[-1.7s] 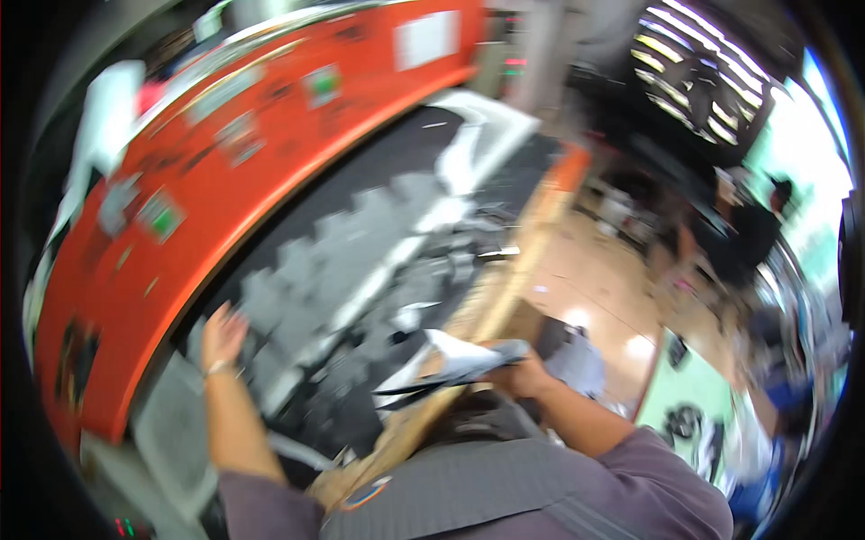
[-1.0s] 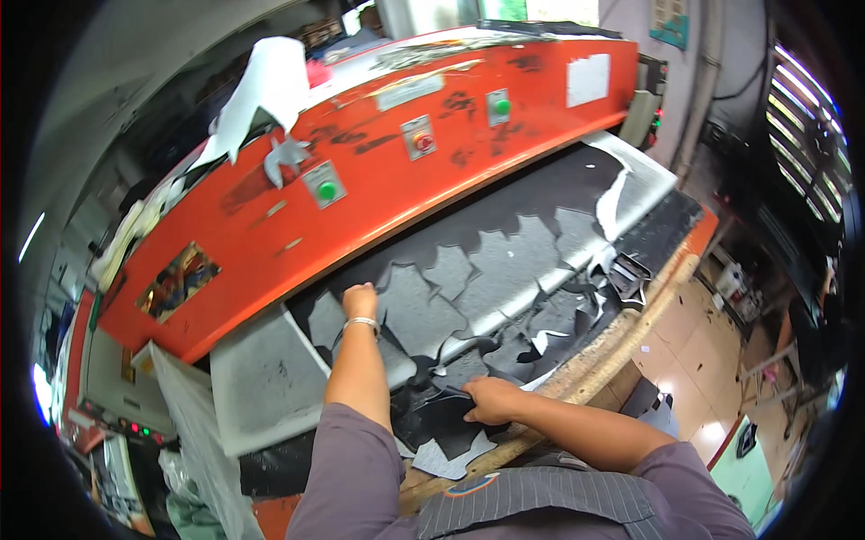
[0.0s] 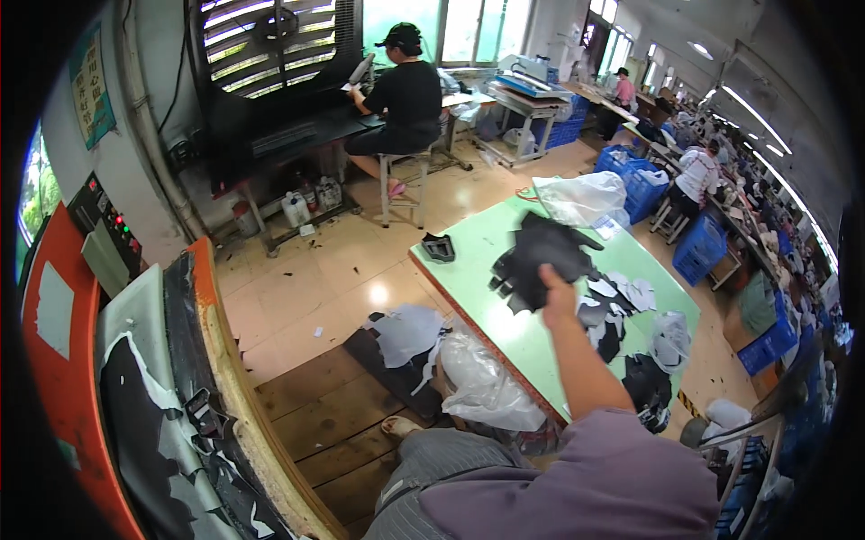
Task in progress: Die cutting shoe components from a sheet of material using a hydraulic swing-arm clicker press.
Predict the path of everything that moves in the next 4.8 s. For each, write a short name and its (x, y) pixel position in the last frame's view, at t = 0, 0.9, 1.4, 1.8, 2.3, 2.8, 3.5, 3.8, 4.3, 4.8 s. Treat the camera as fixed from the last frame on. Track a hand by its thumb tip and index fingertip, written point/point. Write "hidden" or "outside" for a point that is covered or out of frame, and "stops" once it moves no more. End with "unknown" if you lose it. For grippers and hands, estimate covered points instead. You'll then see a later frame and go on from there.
steel cutting die: (205, 416) (205, 416) (205, 416) (205, 416) (205, 416) (205, 416) (247, 430) (239, 437) (177, 445) (171, 454)
black leather sheet: (142, 452) (142, 452) (216, 539) (210, 520) (201, 496) (214, 492) (196, 515) stops
cut leather piece: outside outside (439, 521) outside (362, 519) (352, 516) (313, 534) stops
left hand: outside (339, 529)/(318, 530) outside outside (297, 485)/(303, 506) (297, 490)/(308, 512) (265, 521)/(259, 536) (221, 465)/(211, 468) (221, 458)/(212, 458) (222, 458)/(215, 458)
right hand: (542, 266)/(544, 258) (276, 248)/(274, 221) (157, 351)/(153, 325) (158, 352)/(152, 334) (152, 356)/(150, 343) (161, 324)/(159, 317) (258, 438)/(263, 448) (242, 430)/(244, 441) (170, 425)/(174, 420) (188, 460)/(194, 466)

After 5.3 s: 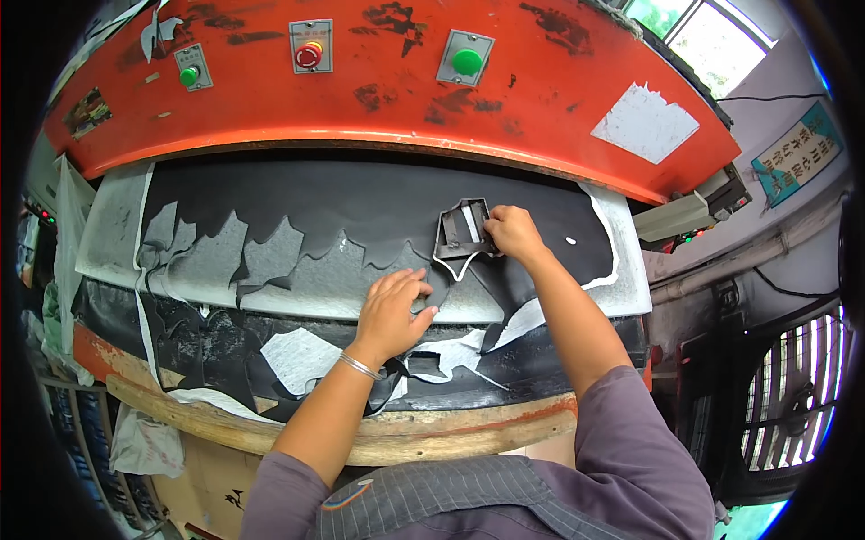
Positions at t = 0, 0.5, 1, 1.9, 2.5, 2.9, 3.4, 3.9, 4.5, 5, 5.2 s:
steel cutting die: (465, 235) (459, 233) (464, 237) (466, 237) (398, 225) (394, 227) (396, 222) (364, 253) (364, 253) (364, 253) (391, 218)
left hand: (433, 311)/(428, 292) (446, 314)/(438, 289) (450, 317)/(444, 294) (440, 309)/(433, 292) (383, 269)/(352, 223) (383, 268)/(355, 230) (381, 265)/(353, 231) (128, 191)/(142, 186) (340, 463)/(335, 453) (345, 445)/(341, 437) (340, 342)/(342, 330)
right hand: (487, 224)/(489, 227) (476, 269)/(484, 248) (479, 271)/(488, 252) (476, 273)/(487, 256) (419, 248)/(429, 229) (419, 241)/(424, 220) (418, 239)/(424, 216) (493, 196)/(521, 176) (377, 487)/(377, 447) (374, 407)/(379, 369) (355, 268)/(383, 220)

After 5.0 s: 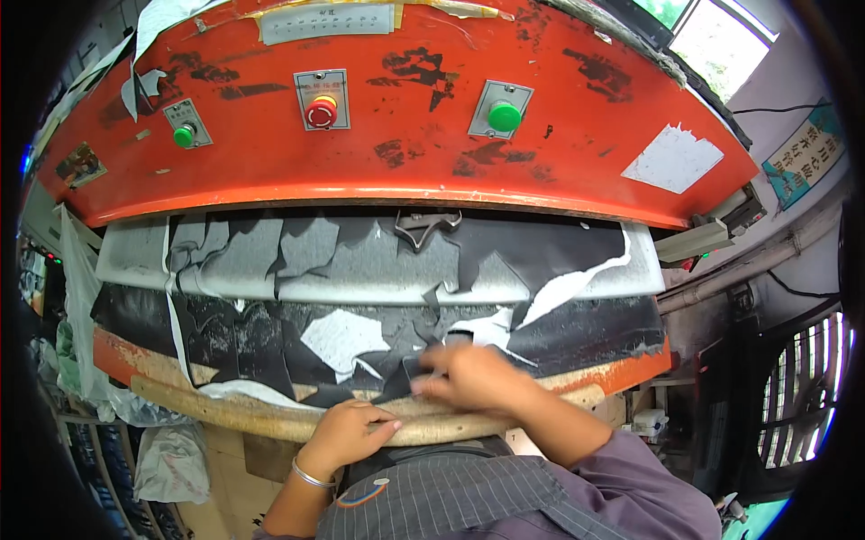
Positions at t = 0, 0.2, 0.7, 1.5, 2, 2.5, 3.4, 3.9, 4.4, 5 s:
steel cutting die: (427, 227) (435, 230) (446, 294) (485, 226) (485, 228) (482, 229) (484, 235) (486, 240) (507, 224) (557, 266)
cut leather piece: hidden hidden (430, 255) (394, 354) (407, 372) stops
left hand: (400, 425)/(395, 419) (396, 336)/(395, 326) (421, 265)/(408, 235) (386, 367)/(384, 347) (447, 256)/(444, 212) (447, 262)/(441, 221) (413, 439)/(405, 431) (415, 428)/(406, 421) (473, 241)/(455, 227) (477, 315)/(473, 309)
right hand: (426, 390)/(428, 358) (402, 272)/(424, 229) (440, 321)/(441, 273) (472, 271)/(494, 211) (480, 278)/(501, 233) (482, 283)/(501, 232) (453, 452)/(457, 418) (461, 403)/(468, 373) (486, 262)/(498, 210) (536, 301)/(546, 255)

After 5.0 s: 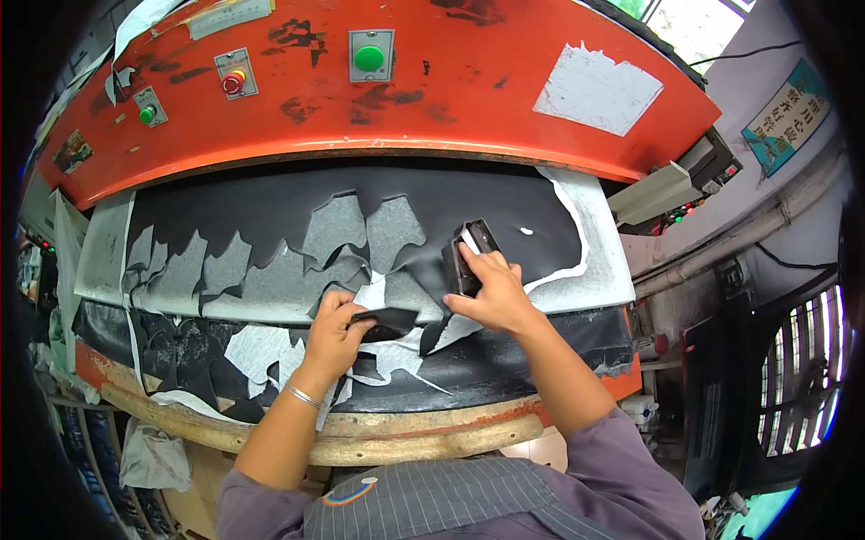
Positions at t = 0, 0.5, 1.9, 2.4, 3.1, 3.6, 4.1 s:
steel cutting die: (470, 259) (453, 252) (446, 254) (441, 258) (430, 258) hidden hidden
cut leather piece: (385, 321) (394, 384) (369, 368) stops
left hand: (375, 321)/(370, 315) (380, 391)/(366, 386) (403, 281)/(402, 257) (401, 280)/(403, 261) (207, 209)/(202, 197) (95, 161)/(73, 175) (364, 382)/(354, 368)
right hand: (451, 305)/(466, 247) (426, 294)/(443, 246) (453, 298)/(487, 237) (449, 316)/(486, 259) (437, 292)/(490, 230) (362, 172)/(404, 150) (402, 391)/(398, 363)

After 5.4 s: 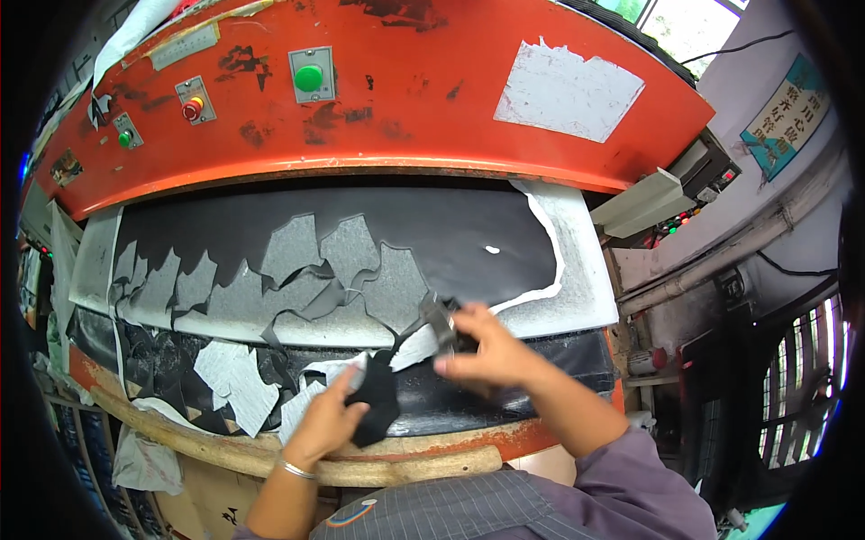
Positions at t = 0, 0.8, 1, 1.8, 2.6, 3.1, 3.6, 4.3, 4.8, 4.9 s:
steel cutting die: (443, 328) (472, 266) (469, 265) (464, 269) hidden hidden (464, 247) (478, 393) (523, 282) (519, 280)
cut leather piece: (374, 400) (365, 433) stops
cut leather piece: hidden hidden hidden hidden hidden hidden hidden (474, 374) (467, 435) (467, 435)
left hand: (367, 408)/(350, 360) (435, 325)/(423, 276) (424, 300)/(402, 254) (412, 291)/(398, 244) (82, 223)/(75, 207) (383, 395)/(382, 383) (389, 425)/(383, 424) (466, 397)/(467, 365) (477, 413)/(460, 371) (486, 395)/(474, 359)
right hand: (440, 370)/(439, 326) (491, 306)/(489, 252) (492, 307)/(497, 255) (495, 312)/(495, 262) (257, 157)/(287, 131) (414, 406)/(412, 375) (431, 372)/(432, 336) (475, 445)/(465, 381) (526, 325)/(520, 267) (519, 325)/(524, 263)

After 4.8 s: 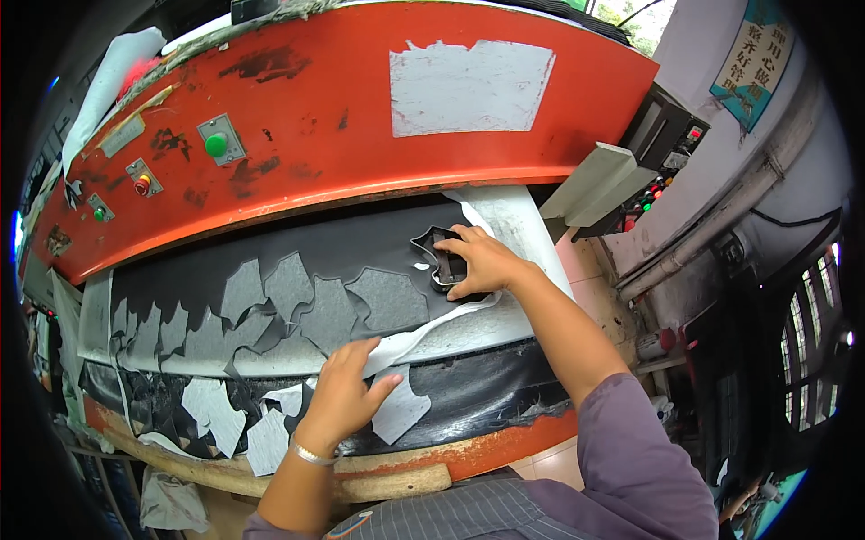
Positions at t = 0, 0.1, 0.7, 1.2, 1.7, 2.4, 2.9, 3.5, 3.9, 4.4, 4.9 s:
steel cutting die: (443, 258) (441, 258) (451, 257) (454, 272) (460, 270) (457, 269) (450, 262) stops
left hand: (398, 382)/(375, 341) (409, 365)/(393, 332) (425, 320)/(418, 301) (430, 327)/(420, 304) (438, 333)/(430, 311) (435, 332)/(427, 311) (263, 313)/(243, 286) (110, 302)/(106, 289) (317, 421)/(312, 417) (328, 434)/(326, 435) (438, 311)/(411, 260)
right hand: (455, 299)/(439, 245) (449, 301)/(444, 241) (466, 242)/(458, 230) (451, 260)/(429, 259) (479, 296)/(492, 261) (474, 299)/(493, 274) (456, 310)/(479, 280) (215, 273)/(232, 250) (380, 431)/(372, 403) (382, 337)/(401, 300) (441, 272)/(448, 250)

